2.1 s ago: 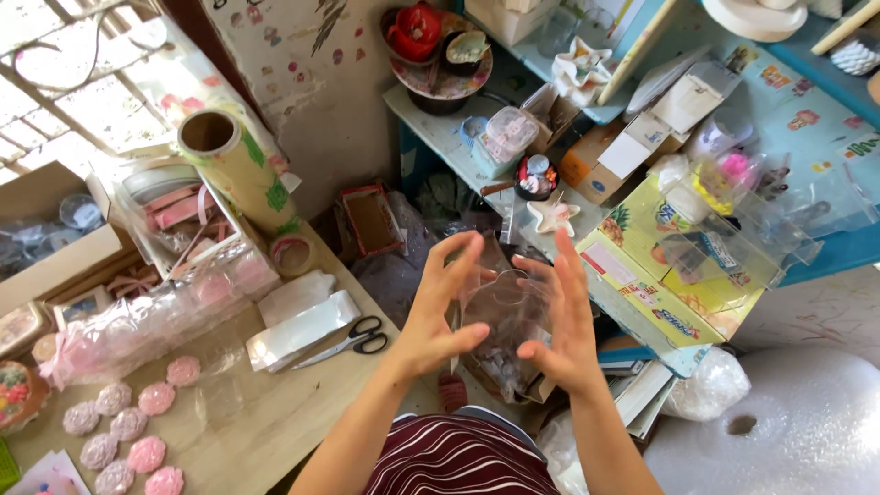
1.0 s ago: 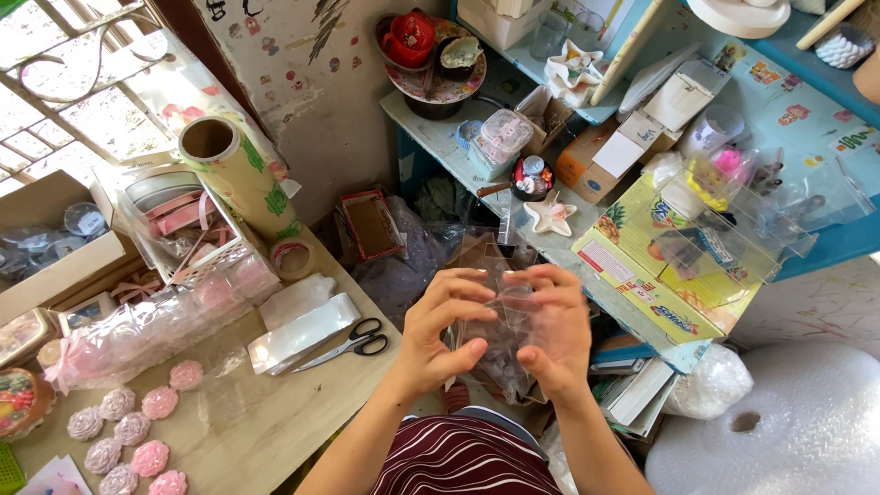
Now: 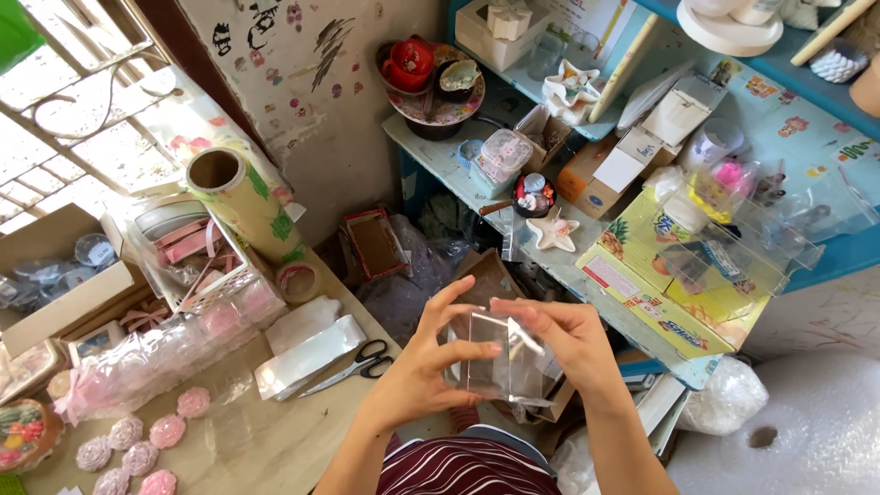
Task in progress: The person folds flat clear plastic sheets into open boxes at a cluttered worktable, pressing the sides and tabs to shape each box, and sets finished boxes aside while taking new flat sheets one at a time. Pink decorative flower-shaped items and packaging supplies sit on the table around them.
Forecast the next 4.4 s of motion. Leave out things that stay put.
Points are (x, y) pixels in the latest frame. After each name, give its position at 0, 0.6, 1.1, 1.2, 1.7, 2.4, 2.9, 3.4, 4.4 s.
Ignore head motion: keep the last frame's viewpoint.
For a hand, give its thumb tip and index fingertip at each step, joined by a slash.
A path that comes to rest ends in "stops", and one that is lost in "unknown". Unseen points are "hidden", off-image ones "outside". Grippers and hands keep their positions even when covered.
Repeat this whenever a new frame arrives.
clear plastic box: (503, 357) (504, 363) (485, 332) (484, 335) (488, 344) (500, 349) (502, 357) (497, 355) (449, 317)
left hand: (490, 403)/(498, 353) (494, 413)/(506, 369) (485, 362)/(476, 310) (491, 366)/(485, 309) (493, 378)/(484, 300) (475, 397)/(487, 328) (485, 402)/(499, 354) (483, 423)/(509, 384) (474, 359)/(500, 352)
right hand: (537, 311)/(505, 308) (497, 323)/(492, 319) (554, 332)/(557, 328) (503, 352)/(509, 325) (503, 353)/(499, 331) (521, 372)/(517, 322) (523, 381)/(532, 371) (529, 394)/(536, 376) (514, 334)/(527, 335)

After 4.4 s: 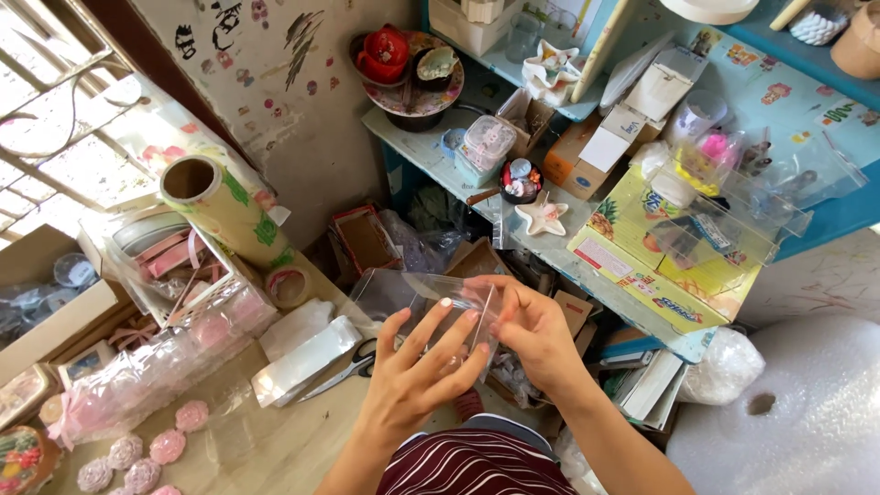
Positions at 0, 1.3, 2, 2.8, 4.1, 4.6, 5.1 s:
clear plastic box: (429, 316) (420, 355) (320, 385) (247, 452) stops
clear plastic box sheet: hidden hidden hidden (327, 340) (467, 305) (481, 307) (491, 302)
left hand: (460, 355)/(484, 348) (394, 289)/(430, 289) (347, 395)/(299, 374) (286, 457)/(234, 459) (413, 325)/(417, 294) (507, 346)/(500, 298) (511, 346)/(519, 299)
right hand: (498, 327)/(511, 327) (457, 355)/(443, 288) (372, 407)/(355, 357) (351, 344)/(339, 341) (535, 302)/(522, 292) (518, 320)/(504, 313) (527, 334)/(527, 316)

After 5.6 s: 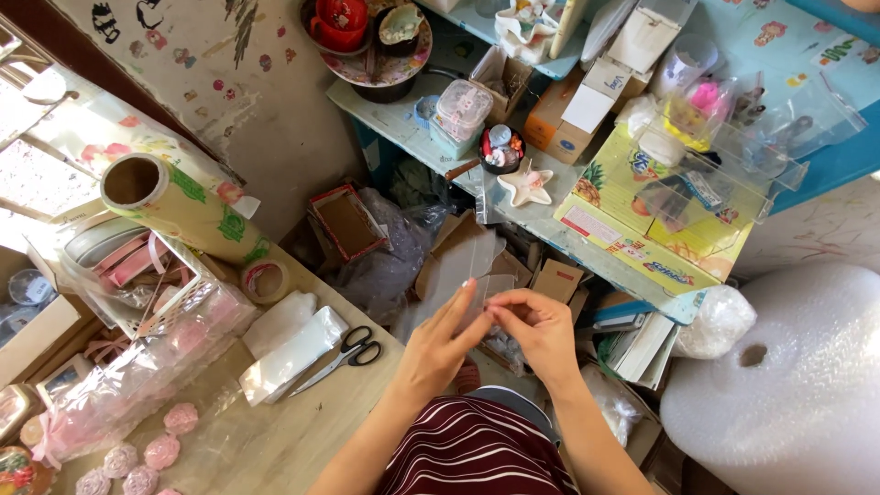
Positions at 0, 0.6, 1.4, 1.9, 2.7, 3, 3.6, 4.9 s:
clear plastic box sheet: (461, 286) (463, 316) (473, 327) (480, 334) (472, 342) (469, 343) (466, 346) (438, 345)
left hand: (464, 328)/(488, 306) (453, 324)/(472, 302) (435, 274)/(447, 266) (468, 295)/(472, 284) (459, 307)/(463, 294) (455, 308)/(461, 295) (449, 305)/(454, 293) (429, 260)/(436, 262)
right hand: (498, 311)/(494, 302) (543, 269)/(542, 266) (557, 216)/(556, 208) (491, 281)/(490, 275) (479, 288)/(478, 284) (476, 289)/(473, 285) (475, 287)/(470, 282) (492, 348)/(487, 352)

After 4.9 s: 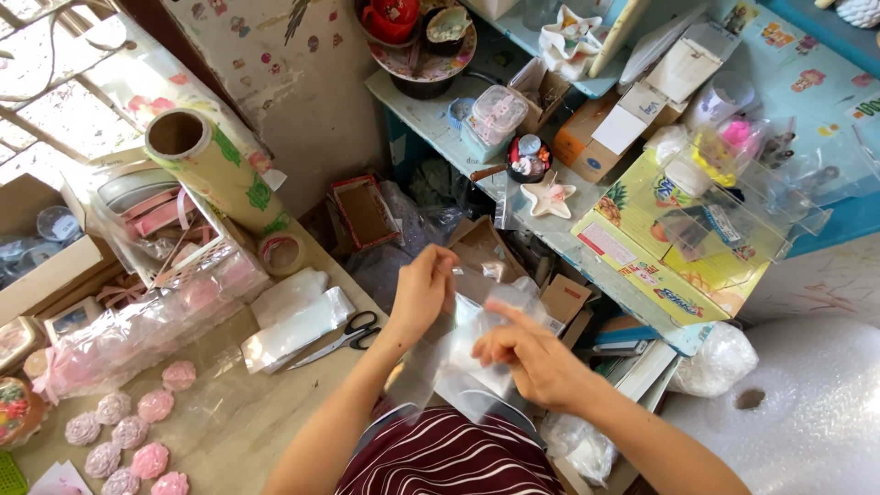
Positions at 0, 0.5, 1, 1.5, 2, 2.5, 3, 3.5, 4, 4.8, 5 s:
clear plastic box sheet: (447, 344) (454, 289) (457, 294) (504, 321) (480, 303) (455, 333) (426, 359) (452, 401) (425, 393) (480, 366) (466, 372)
thin clear protective film: (495, 337) (524, 324) (509, 358) (514, 346) (511, 324) (506, 305) (516, 306) (516, 299) (505, 323) (504, 327) hidden
left hand: (449, 260)/(455, 263) (401, 232)/(404, 215) (431, 233)/(430, 221) (504, 354)/(499, 281) (422, 292)/(440, 266) (417, 301)/(441, 280) (433, 314)/(450, 300) (502, 319)/(504, 289) (484, 329)/(487, 327) (501, 340)/(505, 339) (474, 341)/(479, 342)
right hand: (503, 352)/(499, 355) (582, 334)/(578, 329) (516, 361)/(496, 330) (517, 331)/(511, 340) (546, 339)/(530, 312) (530, 314)/(570, 320) (560, 296)/(547, 293) (561, 274)/(546, 294) (522, 335)/(516, 285) (513, 327)/(508, 319) (534, 304)/(544, 314)

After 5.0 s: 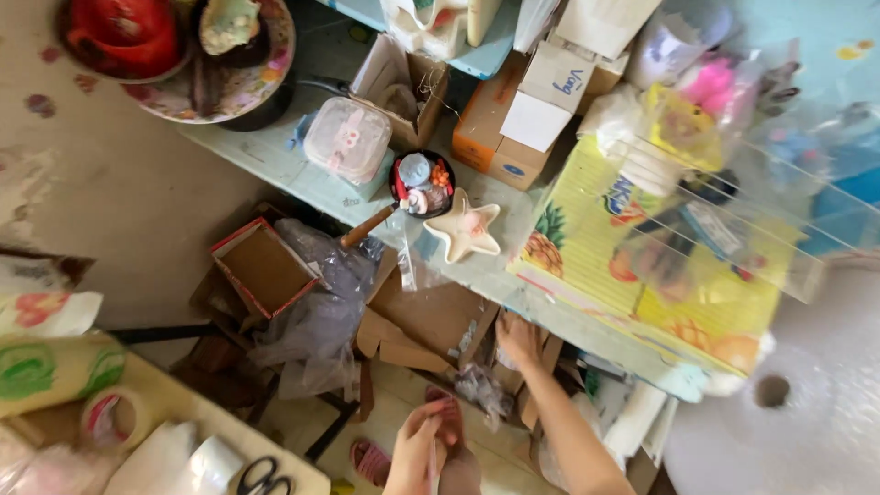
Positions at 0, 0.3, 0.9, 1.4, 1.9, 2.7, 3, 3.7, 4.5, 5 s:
clear plastic box sheet: (435, 461) (399, 433) (418, 404) (330, 494) outside outside (329, 486) outside outside outside
left hand: (435, 416)/(443, 410) (396, 397)/(410, 399) (347, 338)/(354, 343) (245, 386)/(244, 379) (239, 404)/(253, 397) (203, 417)/(215, 406) (205, 400)/(216, 394) outside/(272, 408) outside outside
right hand: (501, 321)/(516, 327) (506, 306)/(517, 306) (495, 352)/(488, 337) outside outside outside outside outside/(331, 442) outside/(318, 477) outside

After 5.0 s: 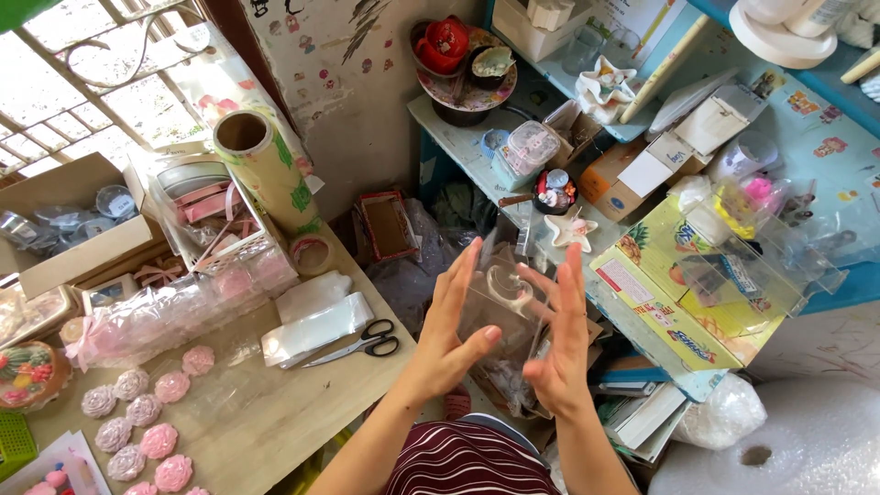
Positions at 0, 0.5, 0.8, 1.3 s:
clear plastic box sheet: (506, 313) (510, 327) (507, 333) (506, 342)
left hand: (499, 332)/(477, 249) (498, 372)/(503, 297) (491, 370)/(496, 340) (483, 373)/(477, 332)
right hand: (537, 354)/(566, 265) (537, 357)/(530, 303) (552, 377)/(521, 335) (536, 385)/(599, 271)

